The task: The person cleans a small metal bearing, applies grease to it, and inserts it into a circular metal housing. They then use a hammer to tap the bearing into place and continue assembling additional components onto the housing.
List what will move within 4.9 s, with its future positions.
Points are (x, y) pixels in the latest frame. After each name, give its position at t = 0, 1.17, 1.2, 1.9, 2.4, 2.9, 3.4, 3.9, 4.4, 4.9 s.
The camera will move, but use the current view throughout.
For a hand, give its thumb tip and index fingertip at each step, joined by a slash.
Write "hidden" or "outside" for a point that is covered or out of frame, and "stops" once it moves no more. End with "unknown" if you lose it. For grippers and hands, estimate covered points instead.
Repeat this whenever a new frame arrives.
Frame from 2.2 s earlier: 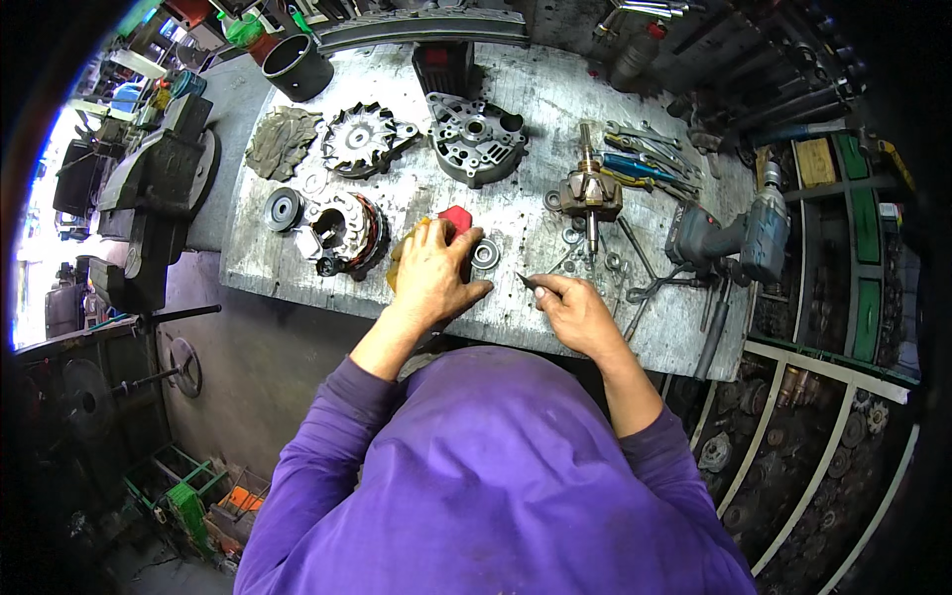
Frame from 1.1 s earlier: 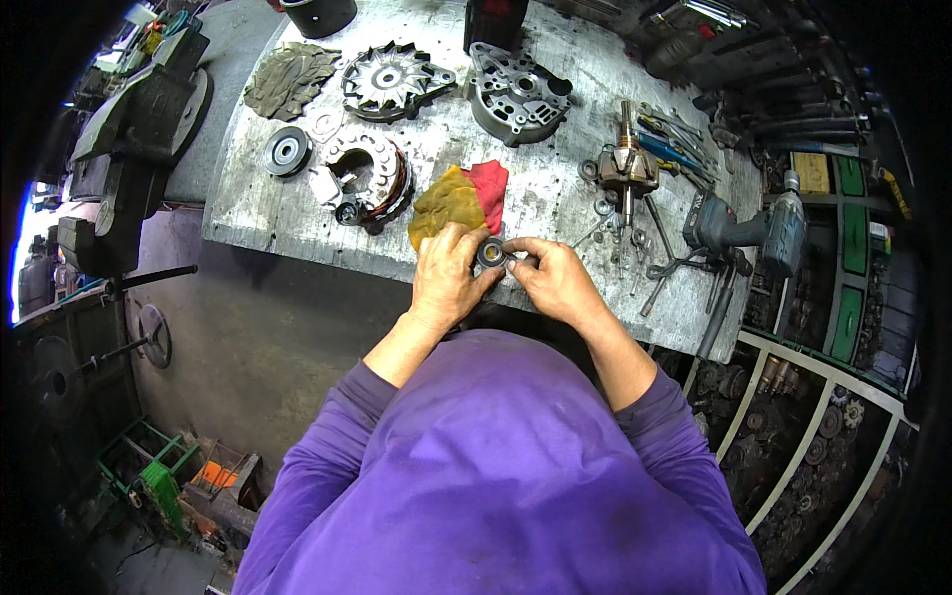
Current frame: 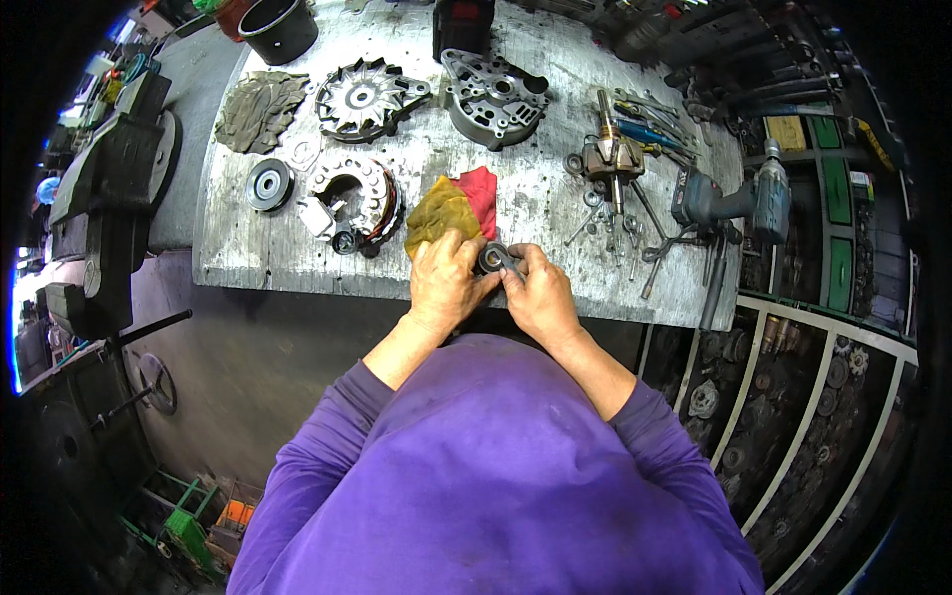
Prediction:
small metal ball bearing: (492, 257) (494, 262) (493, 258) (490, 257) (487, 258) (437, 259) (382, 330) (217, 430) (193, 460) (101, 425)
thin bearing seal ring: (492, 257) (495, 264) (495, 259) (519, 255) (535, 255) stops
thin pointed metal blade: (509, 263) (507, 272) (506, 268) (518, 250) (570, 268) (570, 252) hidden hidden hidden hidden
left hand: (494, 275)/(483, 241) (488, 277)/(480, 245) (488, 276)/(480, 244) (490, 279)/(478, 245) (488, 278)/(472, 245) (456, 272)/(424, 246) (350, 337)/(376, 309) (214, 442)/(211, 420) (186, 466)/(187, 452) (107, 444)/(99, 422)
right hand: (506, 267)/(510, 260) (502, 272)/(512, 276) (500, 271)/(511, 275) (514, 258)/(523, 263) (576, 278)/(580, 276) (562, 261)/(561, 249) (494, 241)/(489, 234) (249, 396)/(248, 387) (150, 423)/(148, 415) (103, 374)/(104, 366)

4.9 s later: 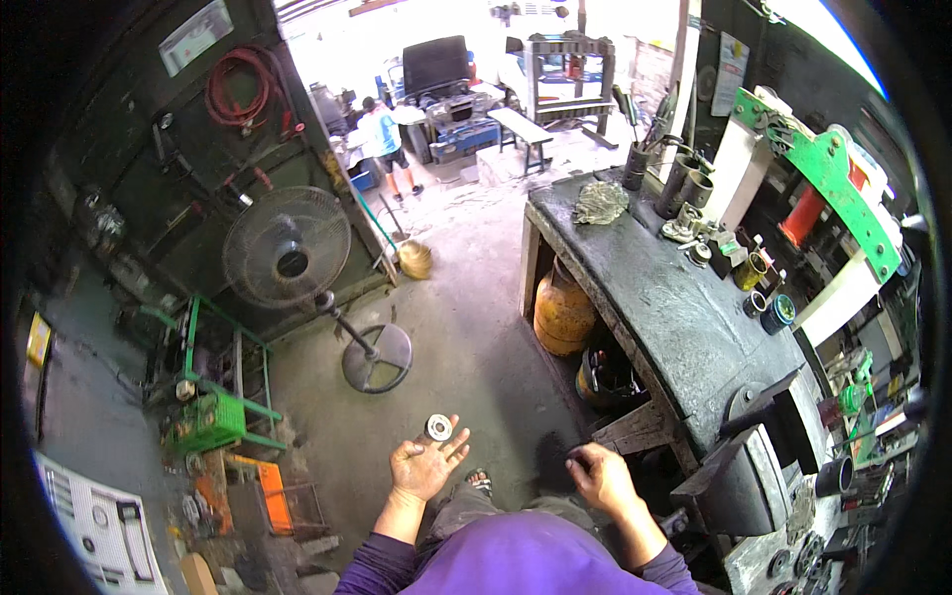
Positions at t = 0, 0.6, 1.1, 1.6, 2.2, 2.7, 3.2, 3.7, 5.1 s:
blue jar of yellow grease: (778, 312) (778, 312) (780, 319) (743, 304) (618, 524) outside outside outside outside
left hand: (411, 446)/(438, 420) (418, 433)/(418, 438) (441, 386)/(434, 387) (457, 370)/(456, 376) (493, 406)/(485, 407) (577, 517)/(569, 506) (608, 551)/(605, 537) (644, 582)/(632, 578) outside
right hand: (569, 463)/(573, 458) (739, 300)/(766, 306) (765, 320)/(799, 316) (727, 299)/(768, 310) (588, 529)/(654, 517) outside outside outside outside/(787, 591)

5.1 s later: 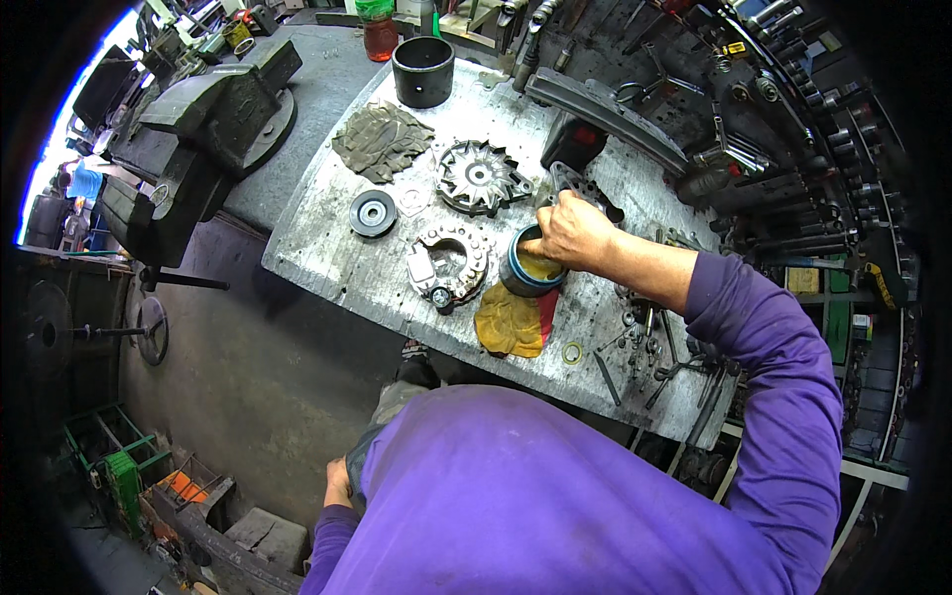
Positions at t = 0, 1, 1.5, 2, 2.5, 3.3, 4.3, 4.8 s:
small metal ball bearing: hidden (517, 285) (535, 288) (532, 285) (538, 292) (525, 297) (531, 293) (526, 288)
left hand: (351, 453)/(347, 456) (483, 279)/(512, 277) (506, 284)/(529, 281) (496, 286)/(525, 279) (516, 294)/(532, 286) (504, 303)/(524, 288) stops
right hand: (548, 247)/(521, 248) (565, 350)/(579, 283) (563, 332)/(577, 271) (547, 331)/(569, 266) (536, 349)/(554, 276) (539, 364)/(543, 278) (569, 365)/(548, 276) (547, 349)/(556, 280)

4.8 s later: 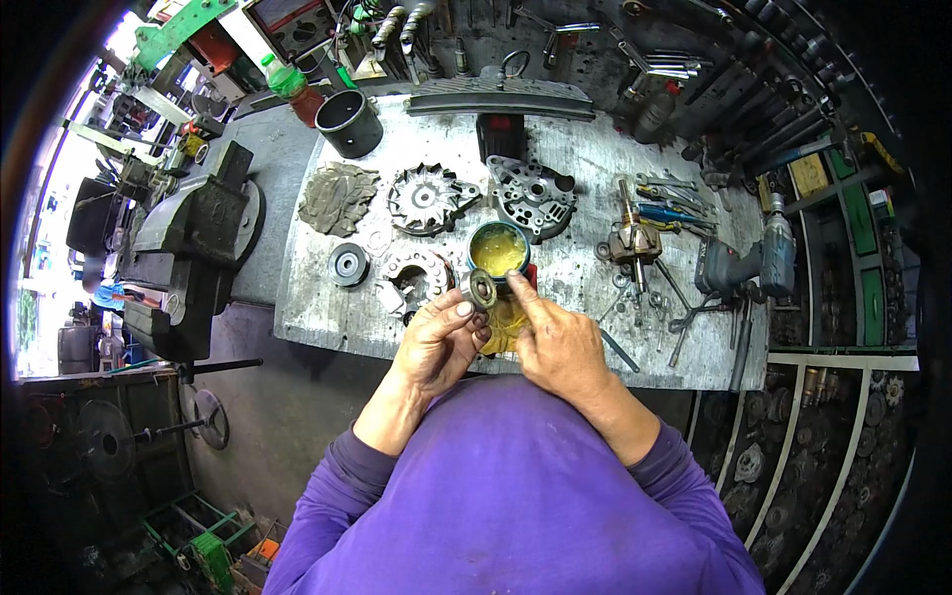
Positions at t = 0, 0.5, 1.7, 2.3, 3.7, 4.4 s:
small metal ball bearing: (482, 289) (485, 295) (477, 295) (475, 289) (452, 328) (493, 321)
thin bearing seal ring: hidden hidden hidden hidden (570, 333) (517, 311)
left hand: (462, 305)/(477, 288) (452, 297)/(479, 291) (443, 288)/(472, 290) (474, 303)/(479, 289) (424, 330)/(451, 321) (465, 310)/(492, 313)
right hand: (533, 338)/(515, 270) (528, 357)/(499, 267) (524, 335)/(504, 278) (525, 360)/(489, 296) (572, 346)/(581, 325) (521, 316)/(525, 305)

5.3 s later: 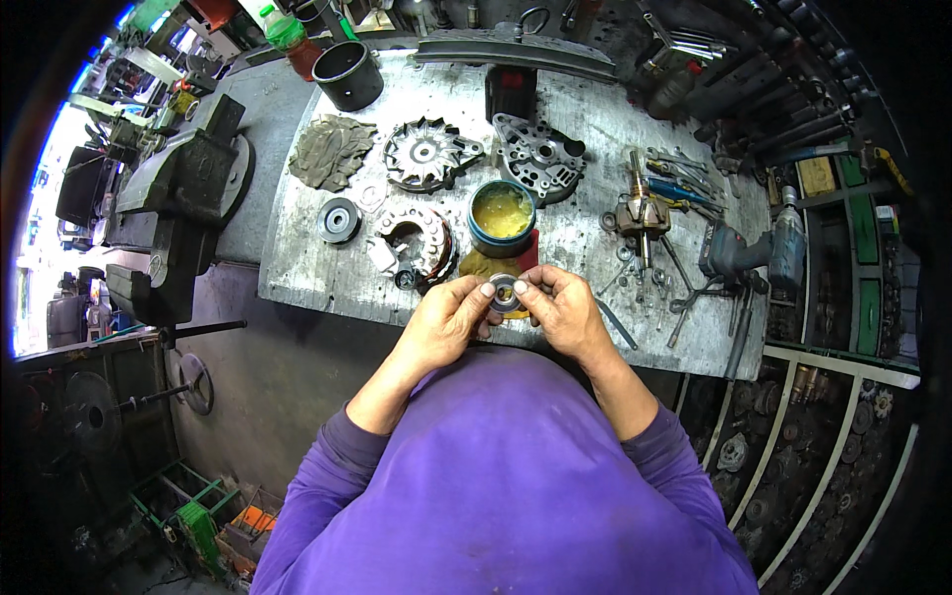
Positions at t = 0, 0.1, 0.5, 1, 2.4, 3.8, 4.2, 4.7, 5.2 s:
small metal ball bearing: (504, 293) (503, 294) (501, 302) (492, 298) (495, 297) (494, 276) (506, 287) (501, 293) (497, 295)
thin bearing seal ring: (504, 293) (503, 294) (500, 302) (492, 298) (497, 297) (494, 277) (506, 288) (501, 293) (497, 295)
left hand: (491, 286)/(500, 300) (490, 283)/(495, 303) (491, 287)/(484, 309) (481, 281)/(475, 306) (483, 297)/(478, 319) (483, 273)/(474, 300) (487, 283)/(483, 300) (489, 279)/(482, 305) (484, 285)/(476, 302)
right hand: (515, 287)/(516, 290) (514, 288)/(514, 293) (512, 297)/(516, 308) (512, 298)/(500, 311) (515, 299)/(504, 307) (513, 281)/(509, 300) (521, 289)/(519, 298) (508, 268)/(502, 296) (509, 292)/(509, 298)

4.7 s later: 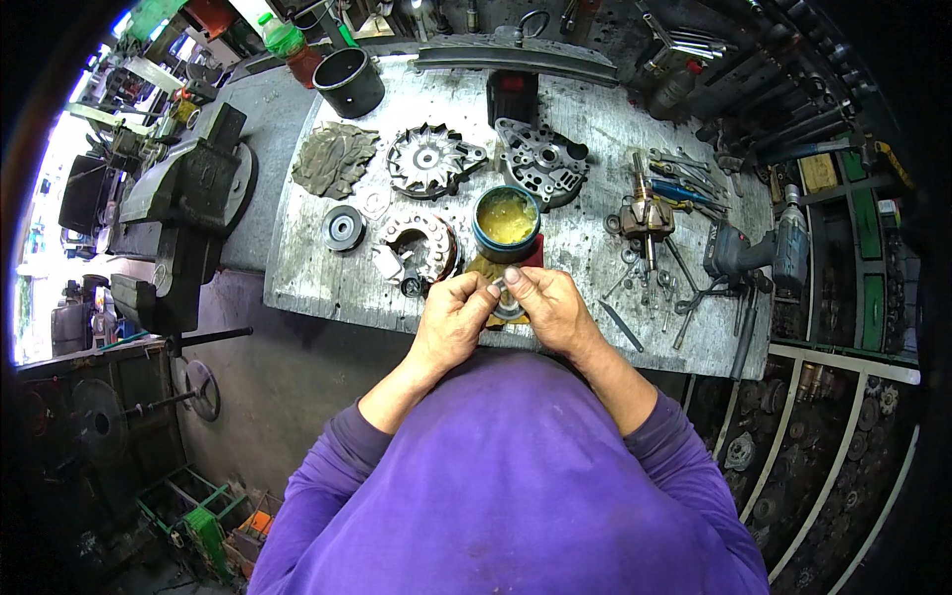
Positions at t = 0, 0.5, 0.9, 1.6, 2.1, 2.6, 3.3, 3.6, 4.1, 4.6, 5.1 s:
small metal ball bearing: (507, 299) (503, 301) (502, 287) (490, 284) (490, 282) (520, 290) (511, 290) stops
thin bearing seal ring: (507, 299) (503, 301) (502, 287) (491, 283) hidden hidden hidden hidden hidden hidden hidden
left hand: (495, 284)/(488, 310) (490, 291)/(482, 308) (488, 275)/(496, 290) (493, 293)/(493, 278) (486, 286)/(488, 261) (518, 310)/(514, 277) (500, 316)/(505, 271) (485, 336)/(477, 302) (434, 329)/(428, 300) (361, 279)/(357, 249) (381, 268)/(377, 238)
right hand: (514, 274)/(507, 301) (514, 297)/(515, 304) (519, 275)/(506, 281) (519, 317)/(502, 283) (518, 333)/(494, 283) (540, 315)/(533, 292) (657, 247)/(666, 235) (592, 284)/(593, 263) (535, 267)/(543, 265) (545, 269)/(553, 268) (544, 276)/(551, 272)

